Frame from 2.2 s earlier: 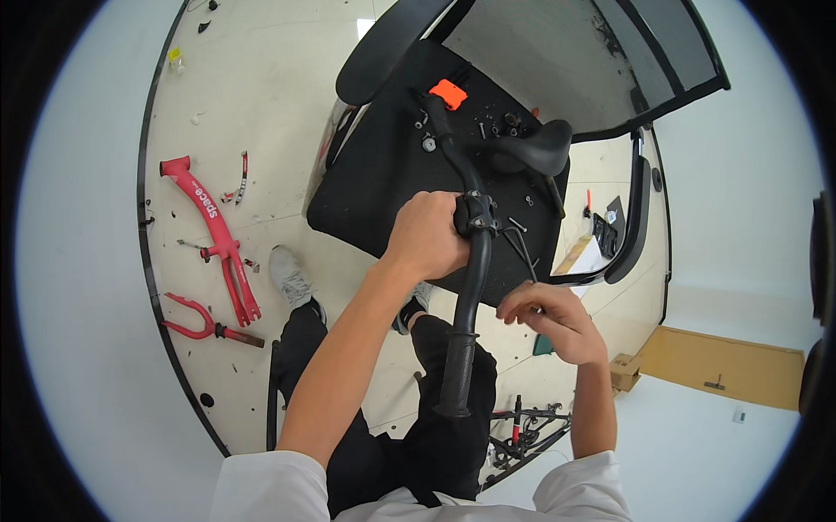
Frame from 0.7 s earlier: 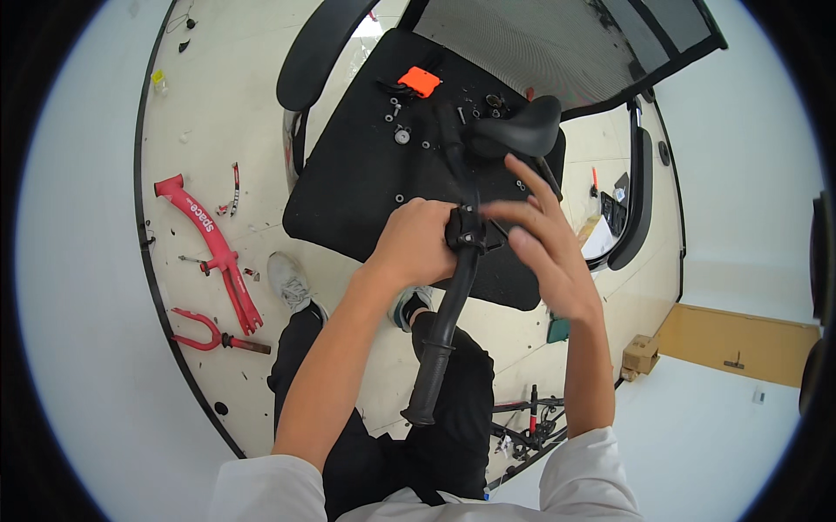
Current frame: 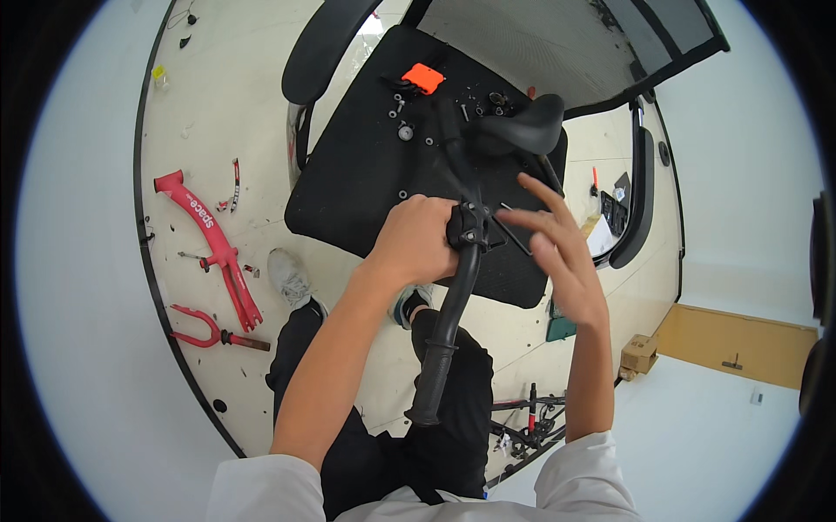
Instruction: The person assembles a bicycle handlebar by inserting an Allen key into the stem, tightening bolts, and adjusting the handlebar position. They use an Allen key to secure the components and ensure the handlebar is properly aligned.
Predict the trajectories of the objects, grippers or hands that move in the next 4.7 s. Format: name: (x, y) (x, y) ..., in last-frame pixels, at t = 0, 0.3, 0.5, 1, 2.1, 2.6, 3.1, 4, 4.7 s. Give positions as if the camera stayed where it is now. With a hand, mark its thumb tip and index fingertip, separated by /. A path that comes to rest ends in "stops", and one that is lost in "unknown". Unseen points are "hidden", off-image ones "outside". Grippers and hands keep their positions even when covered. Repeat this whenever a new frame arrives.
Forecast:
long black Allen key: (504, 223) (490, 203) (504, 250) (517, 301) (495, 284) (490, 263) (484, 182) (475, 171) (509, 251)
right hand: (534, 243)/(510, 233) (536, 244)/(524, 232) (513, 253)/(503, 230) (522, 258)/(510, 247) (498, 248)/(486, 237) (489, 246)/(484, 232) (534, 256)/(506, 206) (542, 232)/(514, 199) (524, 263)/(502, 262)

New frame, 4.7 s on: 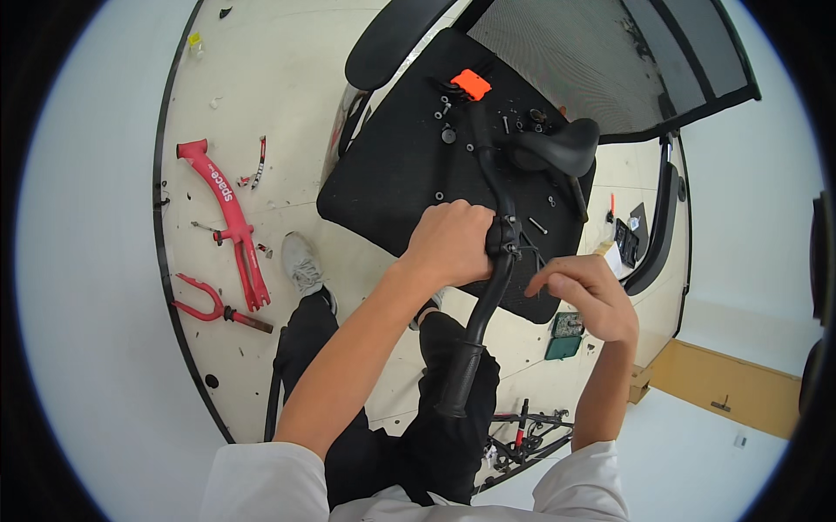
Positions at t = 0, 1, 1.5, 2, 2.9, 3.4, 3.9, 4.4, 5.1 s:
black bicycle handlebar with stem: (506, 239) (503, 239) (502, 241) (504, 244) (498, 237) (505, 245) (519, 253) (511, 248) (502, 246)
long black Allen key: (537, 264) (524, 245) (530, 202) (545, 178) (530, 270) (537, 270) (547, 232) (542, 177) (540, 179)
right hand: (550, 277)/(528, 274) (559, 276)/(533, 269) (531, 234)/(533, 248) (536, 210)/(538, 225) (550, 280)/(524, 251) (558, 283)/(530, 251) (571, 290)/(545, 255) (566, 278)/(545, 225) (532, 226)/(532, 220)

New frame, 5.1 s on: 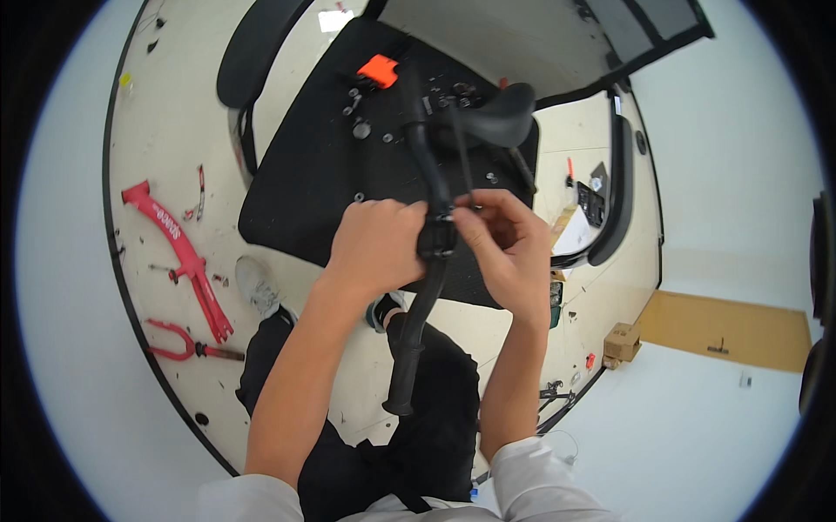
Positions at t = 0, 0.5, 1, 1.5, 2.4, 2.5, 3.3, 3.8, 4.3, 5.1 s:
black bicycle handlebar with stem: (439, 236) (432, 243) (401, 253) (401, 212) (407, 237) (408, 237) (437, 247) (438, 252) (441, 247) (431, 240)
long black Allen key: (464, 157) (440, 174) (387, 219) (514, 169) (473, 207) (473, 209) (499, 219) (503, 208) stops
left hand: (422, 248)/(413, 230) (419, 255)/(419, 231) (409, 266)/(411, 243) (395, 225)/(387, 203) (412, 247)/(396, 237) (412, 248)/(396, 237) (424, 260)/(408, 242) (407, 257)/(402, 248) (410, 255)/(405, 248) (408, 256)/(398, 241)
right hand: (462, 212)/(463, 204) (462, 212)/(471, 201) (446, 233)/(458, 215) (525, 206)/(522, 199) (486, 198)/(486, 198) (490, 199)/(491, 199) (529, 214)/(522, 209) (487, 215)/(490, 212) (493, 209)/(485, 196) (484, 213)/(483, 190)

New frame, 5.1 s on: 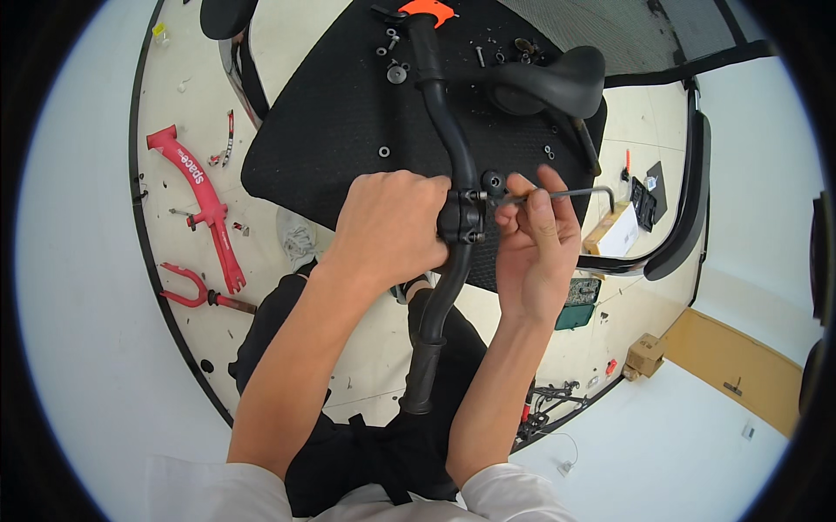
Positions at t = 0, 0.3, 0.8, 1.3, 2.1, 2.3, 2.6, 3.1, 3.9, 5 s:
black bicycle handlebar with stem: (465, 217) (469, 215) (469, 214) (465, 209) (463, 213) (463, 214) (464, 217) (463, 216) (464, 211) (443, 208)
long black Allen key: (559, 194) (564, 195) (558, 190) (550, 178) (547, 200) (552, 207) (548, 209) (551, 216) (559, 205) (539, 208)
right hand: (535, 194)/(537, 166) (540, 187)/(535, 179) (525, 186)/(522, 178) (518, 175)/(522, 159) (508, 184)/(508, 183) (503, 190)/(500, 187) (508, 191)/(503, 186) (509, 195)/(501, 189) (525, 193)/(519, 190) (483, 217)/(482, 205)

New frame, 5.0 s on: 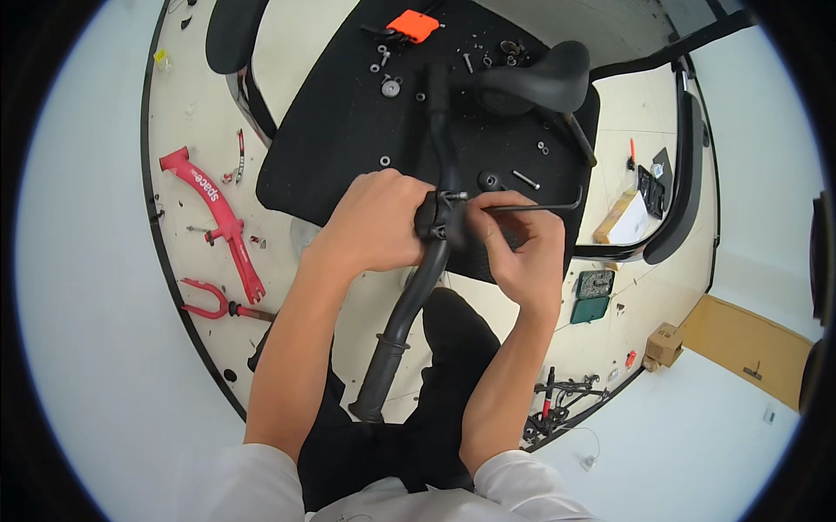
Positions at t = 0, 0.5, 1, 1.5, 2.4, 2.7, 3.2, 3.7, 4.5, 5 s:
long black Allen key: (528, 207) (524, 199) (525, 204) (522, 205) (521, 212) (523, 197) (517, 189) (516, 190) (518, 190) (527, 201)
left hand: (430, 240)/(415, 223) (428, 230)/(415, 211) (428, 233)/(417, 215) (425, 235)/(412, 216) (425, 230)/(411, 210) stops
right hand: (476, 220)/(474, 210) (484, 196)/(485, 195) (482, 203)/(481, 199) (486, 202)/(484, 201) (486, 211)/(486, 208) (483, 197)/(486, 196) (478, 188)/(480, 179) (479, 188)/(480, 170) (481, 183)/(485, 165) (483, 198)/(484, 189)

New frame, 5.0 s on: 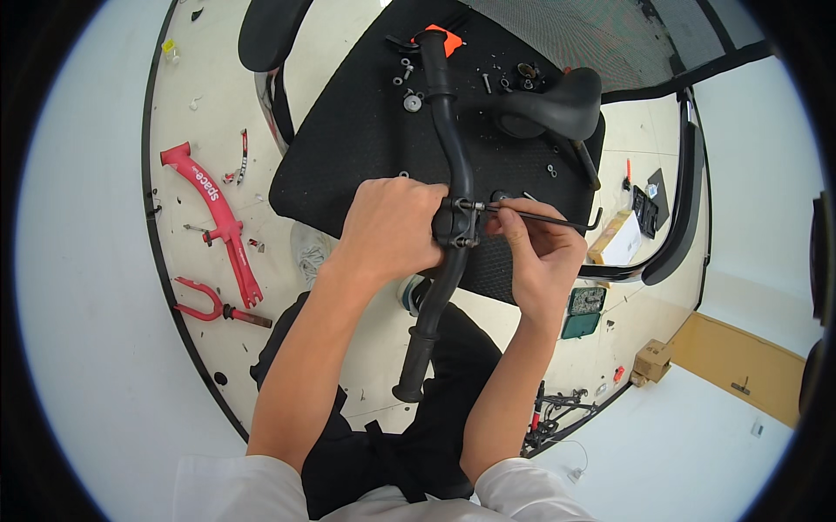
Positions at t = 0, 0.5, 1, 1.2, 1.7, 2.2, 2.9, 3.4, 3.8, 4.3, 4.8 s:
long black Allen key: (545, 218) (537, 235) (545, 232) (543, 231) (535, 234) (537, 235) (537, 239) (540, 237) (537, 237) (544, 206) (520, 148)
left hand: (441, 235)/(430, 215) (436, 228)/(425, 216) (435, 234)/(430, 211) (441, 233)/(431, 214) (439, 228)/(438, 203) (437, 231)/(430, 211) (439, 233)/(428, 212) (443, 229)/(438, 201) (440, 231)/(440, 200) (436, 225)/(430, 201) (427, 226)/(421, 215)
right hand: (503, 212)/(504, 203) (487, 241)/(494, 225) (499, 236)/(506, 223) (496, 232)/(502, 223) (489, 231)/(488, 229) (494, 234)/(494, 231) (497, 228)/(497, 240) (499, 232)/(498, 232) (498, 236)/(496, 230) (524, 199)/(522, 198) (475, 203)/(483, 202)

